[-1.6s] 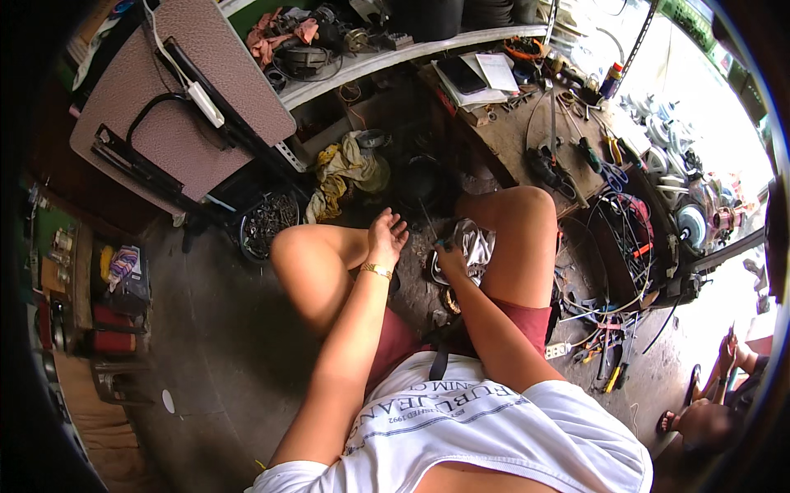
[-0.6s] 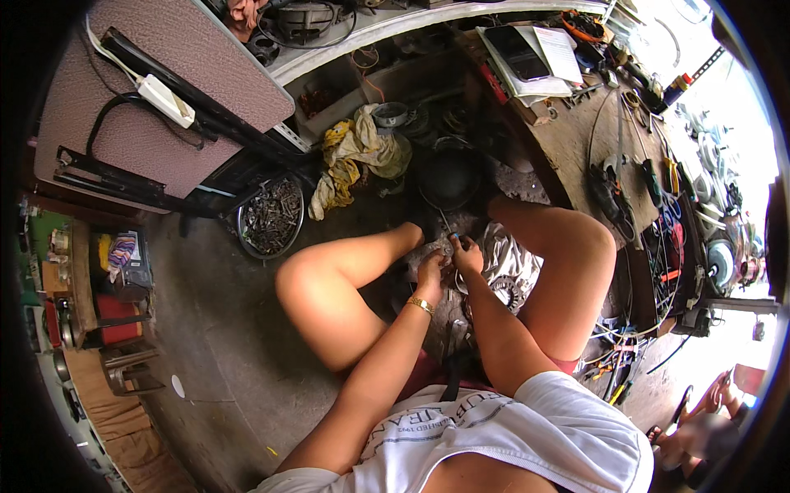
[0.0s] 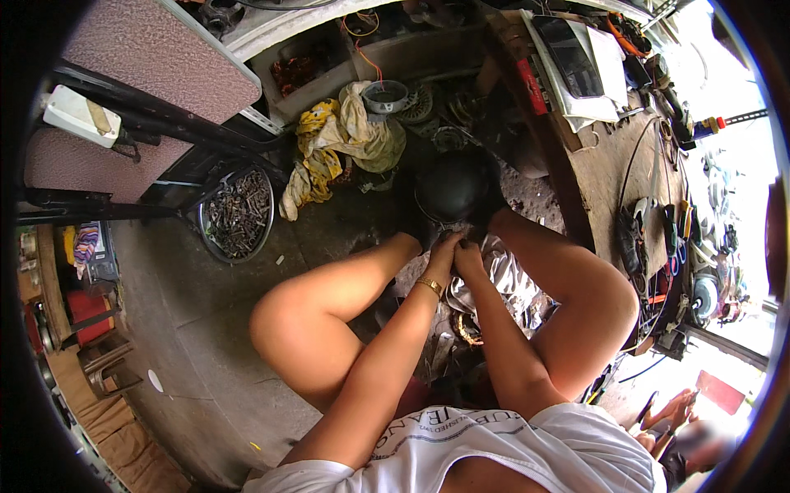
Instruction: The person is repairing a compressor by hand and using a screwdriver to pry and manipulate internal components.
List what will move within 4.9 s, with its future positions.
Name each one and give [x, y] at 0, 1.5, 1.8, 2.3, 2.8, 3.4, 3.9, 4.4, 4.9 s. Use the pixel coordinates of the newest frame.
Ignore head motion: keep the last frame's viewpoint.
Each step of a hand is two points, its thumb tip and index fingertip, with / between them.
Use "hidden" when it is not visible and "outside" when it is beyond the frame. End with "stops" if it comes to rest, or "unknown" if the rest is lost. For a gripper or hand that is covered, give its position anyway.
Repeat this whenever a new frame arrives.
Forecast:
teal-handled screwdriver: [462, 239] [460, 246] [457, 243] [444, 234] [474, 240] [466, 280] [526, 283] hidden hidden
left hand: [458, 233]/[463, 233] [456, 236]/[466, 238] [456, 236]/[461, 239] [457, 230]/[460, 235] [479, 220]/[488, 231] [439, 263]/[449, 265] [451, 273]/[458, 268] [414, 247]/[420, 248] [418, 231]/[419, 228]
right hand: [451, 240]/[460, 245] [455, 240]/[456, 240] [454, 241]/[454, 252] [451, 238]/[446, 249] [470, 231]/[465, 230] [461, 271]/[467, 267] [511, 272]/[513, 273] [475, 232]/[502, 206] [417, 179]/[438, 148]

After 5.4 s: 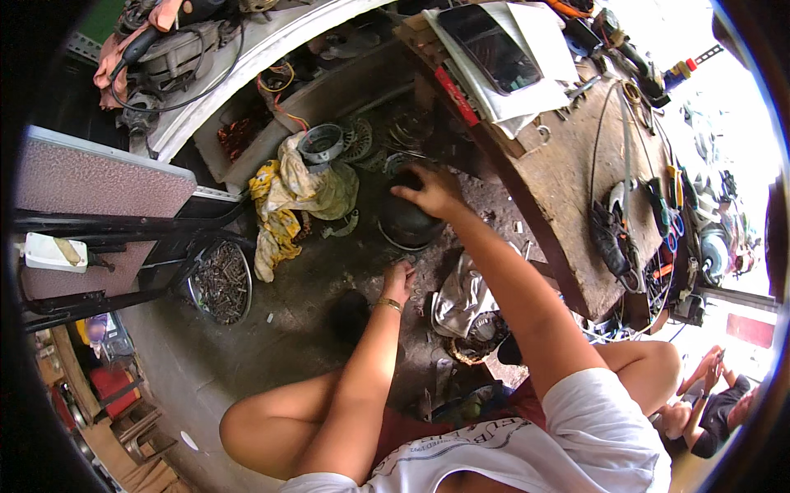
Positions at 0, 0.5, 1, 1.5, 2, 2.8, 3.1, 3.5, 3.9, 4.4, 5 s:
black compressor body: [407, 239] [412, 234] [386, 252] [413, 247] [399, 267] [410, 262] [401, 266] [412, 262] [410, 264] [410, 266] [419, 268]
black domed compressor lid: [409, 214] [414, 209] [441, 247] [457, 253] [433, 312] stops
claw hammer: hidden hidden [645, 247] [645, 247] [645, 247] [681, 164] [560, 224] [466, 268] [455, 253] [546, 126] [499, 247]
left hand: [409, 265]/[407, 264] [408, 257]/[402, 255] [359, 273]/[349, 268] [390, 230]/[378, 228] [378, 234]/[369, 232] [400, 223]/[386, 216] [392, 229]/[378, 229] [402, 223]/[390, 225] [403, 225]/[391, 226] [408, 228]/[394, 230] [422, 232]/[407, 233]
right hand: [392, 195]/[405, 167] [401, 183]/[412, 162] [458, 217]/[442, 219] [465, 235]/[466, 231] [646, 248]/[654, 236] [672, 182]/[686, 170] [556, 244]/[555, 231] [476, 270]/[481, 253] [474, 254]/[474, 236] [475, 200]/[472, 188] [498, 265]/[500, 253]

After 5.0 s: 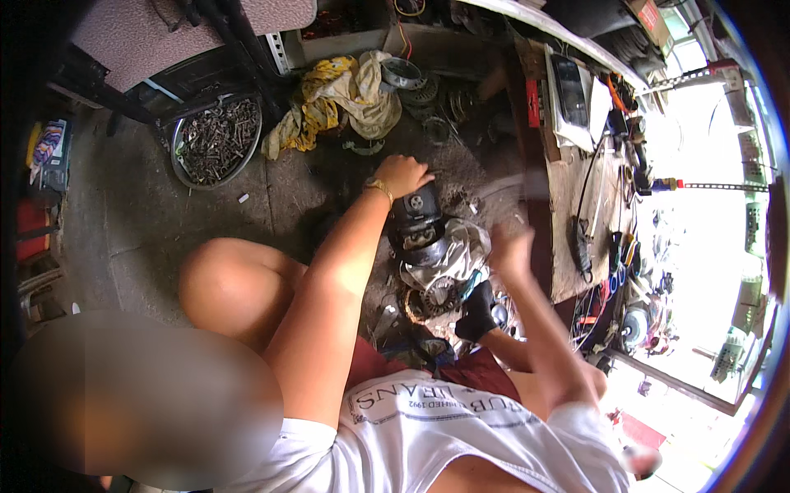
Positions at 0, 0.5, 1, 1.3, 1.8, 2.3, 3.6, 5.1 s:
claw hammer: [504, 207] [698, 189] [750, 139] [500, 221] [468, 279] [433, 267] [576, 182] [476, 277]
right hand: [491, 225]/[493, 218] [578, 180]/[583, 165] [702, 169]/[710, 153] [509, 258]/[513, 248] [479, 287]/[486, 281] [455, 272]/[463, 270] [525, 213]/[521, 213] [481, 279]/[483, 278]

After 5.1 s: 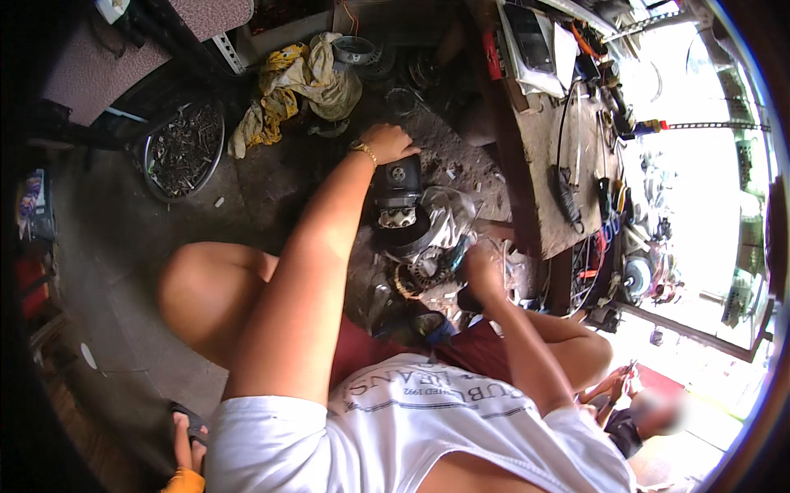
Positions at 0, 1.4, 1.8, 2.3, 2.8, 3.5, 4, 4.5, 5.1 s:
black compressor body: [397, 184] [399, 179] [405, 178] [402, 172] [400, 169] [406, 162] [401, 158] [394, 161] [399, 152]
claw hammer: [463, 244] [493, 147] [479, 252] [540, 209] [743, 174] [473, 254] [661, 217] [729, 167] [714, 210]
left hand: [419, 144]/[401, 140] [411, 145]/[393, 144] [422, 141]/[404, 139] [419, 138]/[402, 138] [412, 135]/[396, 134] [423, 136]/[406, 134] [418, 127]/[402, 125] [415, 135]/[401, 131] [426, 130]/[409, 125]
right hand: [469, 246]/[472, 244] [506, 195]/[502, 189] [479, 246]/[478, 247] [513, 226]/[512, 220] [645, 169]/[621, 156] [490, 256]/[495, 249] [553, 203]/[543, 196] [698, 179]/[662, 167] [576, 195]/[566, 182]

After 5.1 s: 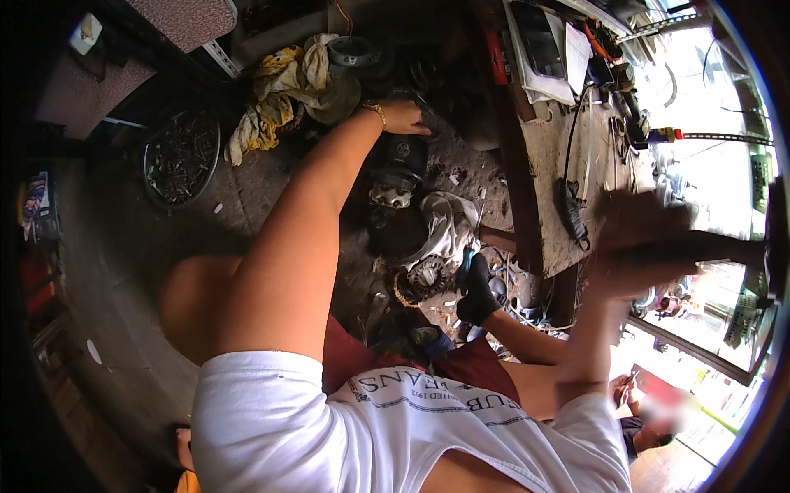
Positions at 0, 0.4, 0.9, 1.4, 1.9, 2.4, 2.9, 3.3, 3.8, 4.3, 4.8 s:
black compressor body: [399, 164] [392, 161] [404, 157] [413, 142] [414, 137] [386, 160] [392, 183] [389, 182] [401, 190] [407, 192] [417, 197]
black domed compressor lid: [399, 233] [399, 233] [399, 233] [399, 233] [405, 217] [446, 149] [369, 125] stops
claw hammer: [728, 249] [660, 169] [503, 235] [603, 219] [598, 226] stops
left hand: [431, 137]/[414, 130] [424, 133]/[407, 126] [427, 131]/[407, 119] [432, 113]/[421, 101] [430, 105]/[418, 89] [324, 137]/[324, 154] [408, 242]/[403, 242] [365, 195]/[350, 177] [395, 226]/[391, 192] [382, 237]/[392, 193] [373, 240]/[394, 201]
right hand: [584, 222]/[574, 204] [609, 200]/[586, 193] [510, 258]/[506, 259] [610, 245]/[623, 238] [427, 235]/[402, 227] [487, 142]/[464, 150] [461, 193]/[467, 179] [441, 259]/[447, 242] [440, 271]/[443, 257] [404, 313]/[406, 293] [389, 297]/[391, 276]

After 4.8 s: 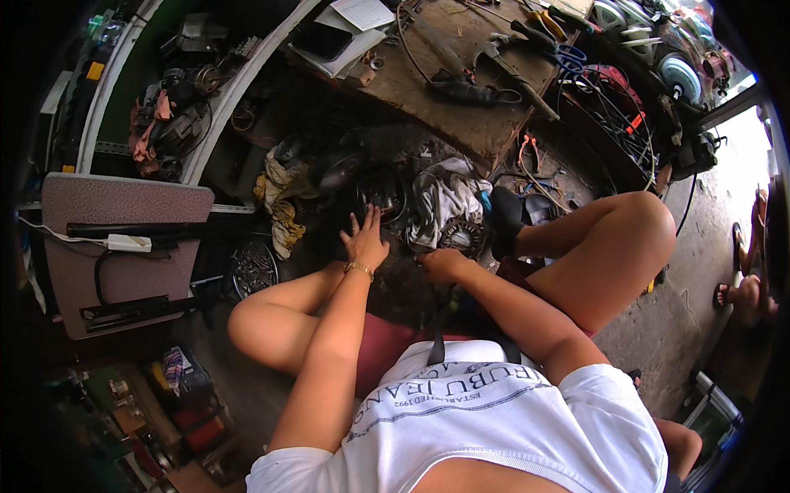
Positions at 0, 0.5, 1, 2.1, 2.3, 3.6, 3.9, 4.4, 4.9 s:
blue-handled scissors: [569, 59] [569, 59] [569, 59] [568, 60] [566, 65] [403, 240] [409, 248] [459, 214] [435, 201]
left hand: [385, 244]/[376, 208] [376, 244]/[367, 212] [383, 244]/[371, 210] [380, 244]/[378, 217] [387, 257]/[386, 230] [386, 225]/[399, 219] [410, 239]/[417, 238] [383, 205]/[367, 191] [395, 192]/[356, 183]
right hand: [424, 278]/[422, 261] [412, 275]/[411, 259] [414, 273]/[413, 257] [564, 64]/[568, 45] [565, 74]/[574, 49] [424, 247]/[420, 237] [411, 269]/[416, 224] [448, 229]/[449, 224] [423, 218]/[431, 213]

